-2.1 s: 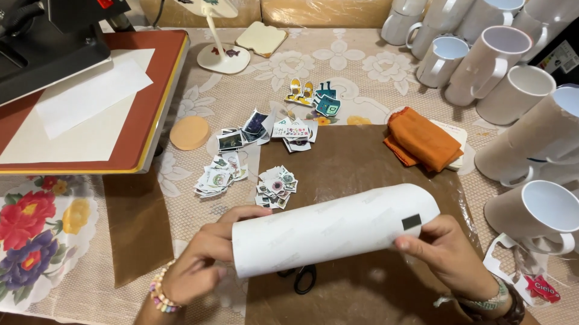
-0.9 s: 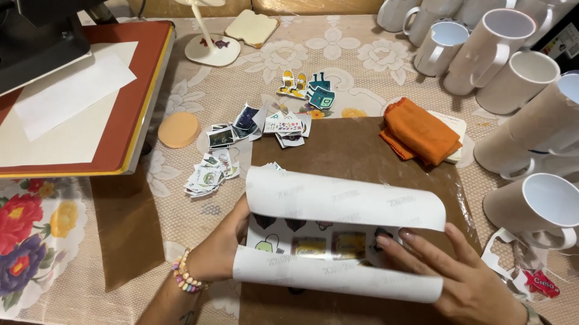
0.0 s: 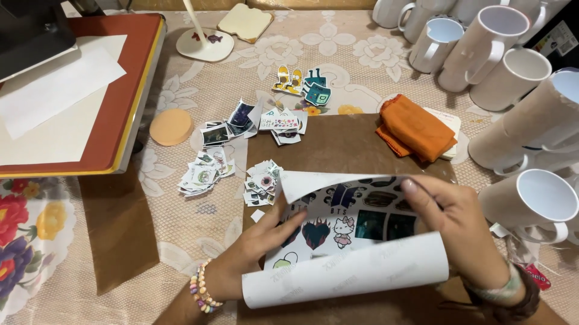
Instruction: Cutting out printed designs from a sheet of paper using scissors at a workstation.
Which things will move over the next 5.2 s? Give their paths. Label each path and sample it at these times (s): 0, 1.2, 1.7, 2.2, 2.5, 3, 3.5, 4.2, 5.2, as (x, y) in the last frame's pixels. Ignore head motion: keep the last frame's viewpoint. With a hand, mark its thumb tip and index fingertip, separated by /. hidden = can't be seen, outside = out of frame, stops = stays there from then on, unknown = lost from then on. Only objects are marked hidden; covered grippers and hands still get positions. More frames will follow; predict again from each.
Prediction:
curled sheet of printed designs: (346, 237) (205, 236) (152, 236) (191, 174) (198, 137) (196, 140) (201, 139) (203, 139) (205, 139)
black-handled scissors: (295, 289) (295, 289) (309, 245) (327, 248) stops
small paper cutout: (258, 216) (258, 216) (258, 216) (258, 216) (256, 217) (258, 219) (266, 198) hidden hidden
left hand: (297, 273)/(303, 214) (180, 264)/(150, 222) (37, 272)/(84, 231) (90, 215)/(122, 185) (113, 173)/(139, 151) (115, 178)/(136, 159) (124, 179)/(141, 161) (141, 180)/(153, 163) (160, 181)/(167, 164)
right hand: (404, 185)/(385, 190) (340, 203)/(342, 198) (297, 309)/(283, 276) (268, 234)/(267, 230) (264, 222)/(257, 213) (266, 219)/(270, 218) (273, 203)/(277, 204) (260, 230)/(295, 175) (234, 255)/(263, 207)

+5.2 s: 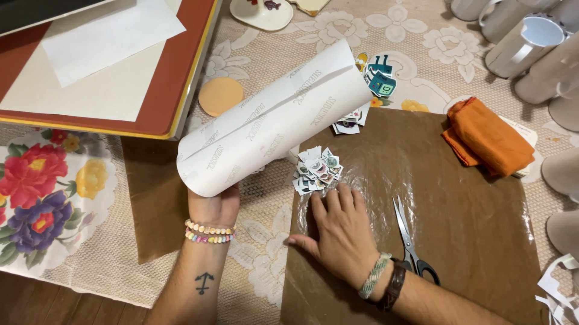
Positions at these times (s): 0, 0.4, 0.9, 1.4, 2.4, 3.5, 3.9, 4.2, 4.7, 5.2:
curled sheet of printed designs: (273, 118) (271, 118) (267, 111) (266, 109) (275, 134) (361, 214) (386, 232) (395, 263) (405, 252) (412, 261)
black-handled scissors: (410, 249) (410, 249) (410, 249) (410, 249) (422, 249) (572, 257) outside outside outside outside
left hand: (222, 157)/(227, 139) (225, 159)/(229, 141) (228, 161)/(230, 143) (232, 164)/(232, 146) (253, 174)/(253, 154) (303, 196)/(304, 173) (331, 228)/(332, 185) (335, 226)/(342, 223) (344, 217)/(341, 225) (357, 245)/(365, 246)
right hand: (283, 244)/(316, 199) (275, 233)/(302, 200) (343, 141)/(348, 132) (290, 222)/(283, 220) (415, 286)/(423, 254) (462, 262)/(494, 238) (480, 229)/(491, 219) (487, 232)/(500, 218) (496, 216)/(516, 210) (504, 227)/(536, 228)

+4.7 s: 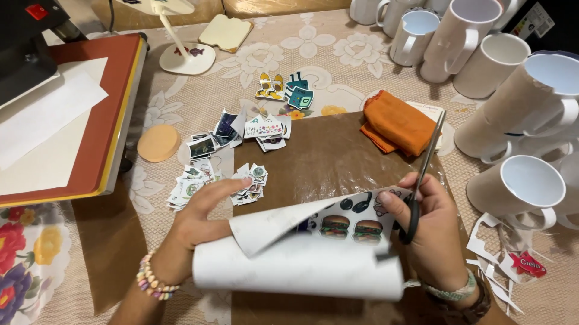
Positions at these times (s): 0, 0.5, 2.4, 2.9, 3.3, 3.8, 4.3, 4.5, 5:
curled sheet of printed designs: (303, 248) (300, 255) (274, 249) (293, 245) (295, 262) (303, 248) (295, 243) stops
black-handled scissors: (420, 183) (438, 192) (399, 284) (323, 271) (302, 298) outside (393, 299) (445, 276) (408, 251)
left hand: (238, 230)/(242, 237) (247, 253)/(251, 252) (237, 251)/(245, 214) (277, 252)/(270, 196) (284, 235)/(291, 228) (341, 222)/(337, 220) (353, 215)/(357, 204) (360, 242)/(343, 210) (350, 243)/(344, 202)
right hand: (383, 198)/(401, 188) (384, 206)/(410, 201) (369, 281)/(377, 262) (334, 292)/(328, 257) (342, 305)/(315, 286) (289, 324)/(280, 320) (389, 318)/(385, 300) (443, 317)/(465, 301) (403, 272)/(422, 266)

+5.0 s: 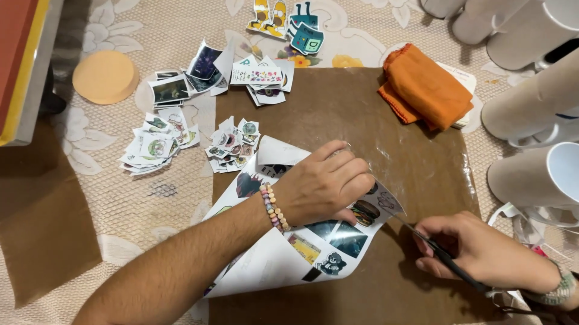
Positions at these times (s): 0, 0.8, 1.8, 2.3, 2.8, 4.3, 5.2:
curled sheet of printed designs: (297, 226) (296, 224) (295, 222) (295, 222) (295, 221) (301, 224) (329, 202)
black-handled scissors: (432, 246) (423, 241) (414, 235) (417, 234) (415, 233) (416, 235) (436, 232)
left hand: (364, 233)/(362, 182) (347, 227)/(362, 178) (346, 229)/(362, 176) (348, 231)/(361, 181) (347, 231)/(363, 182) (321, 182)/(371, 182) (312, 125)/(317, 128)
right hand: (414, 264)/(438, 259) (404, 253)/(420, 253) (396, 244)/(409, 245) (399, 245)/(413, 250) (399, 245)/(406, 249) (396, 245)/(417, 248) (417, 243)/(431, 249)

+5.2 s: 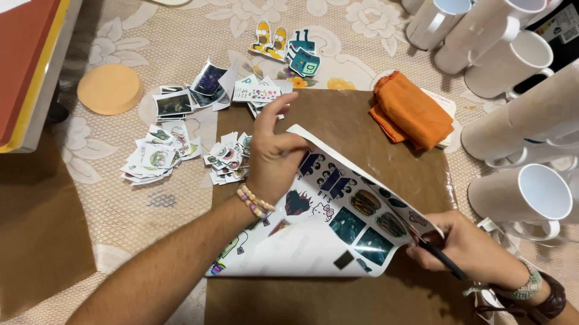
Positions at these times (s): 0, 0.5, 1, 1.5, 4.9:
curled sheet of printed designs: (324, 214) (340, 215) (360, 233) (370, 249) (361, 274)
black-handled scissors: (423, 244) (466, 261) (488, 302) (498, 322) hidden
left hand: (309, 141)/(314, 144) (327, 196)/(348, 136) (333, 220)/(367, 152) (340, 229)/(378, 169) (339, 268)/(398, 211)
right hand: (406, 255)/(419, 260) (445, 278)/(463, 274) (457, 299)/(489, 297) (469, 294)/(501, 308) unknown

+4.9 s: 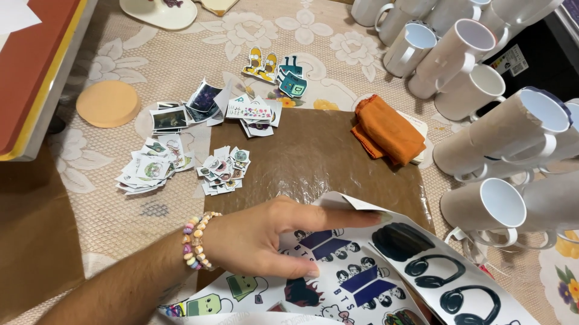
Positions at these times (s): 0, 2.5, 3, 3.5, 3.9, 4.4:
curled sheet of printed designs: (339, 275) (337, 283) (330, 277) (319, 274) (320, 254) (308, 262)
black-handled scissors: hidden hidden hidden hidden (408, 245) (485, 225)
paper strip with headphone prints: (443, 275) (414, 287) (412, 274) (404, 261) (348, 172) (331, 179)
left hand: (320, 270)/(371, 219) (327, 247)/(368, 250) (321, 243)/(364, 237) (305, 231)/(352, 216) (265, 197)/(289, 158) (226, 179)/(266, 147)

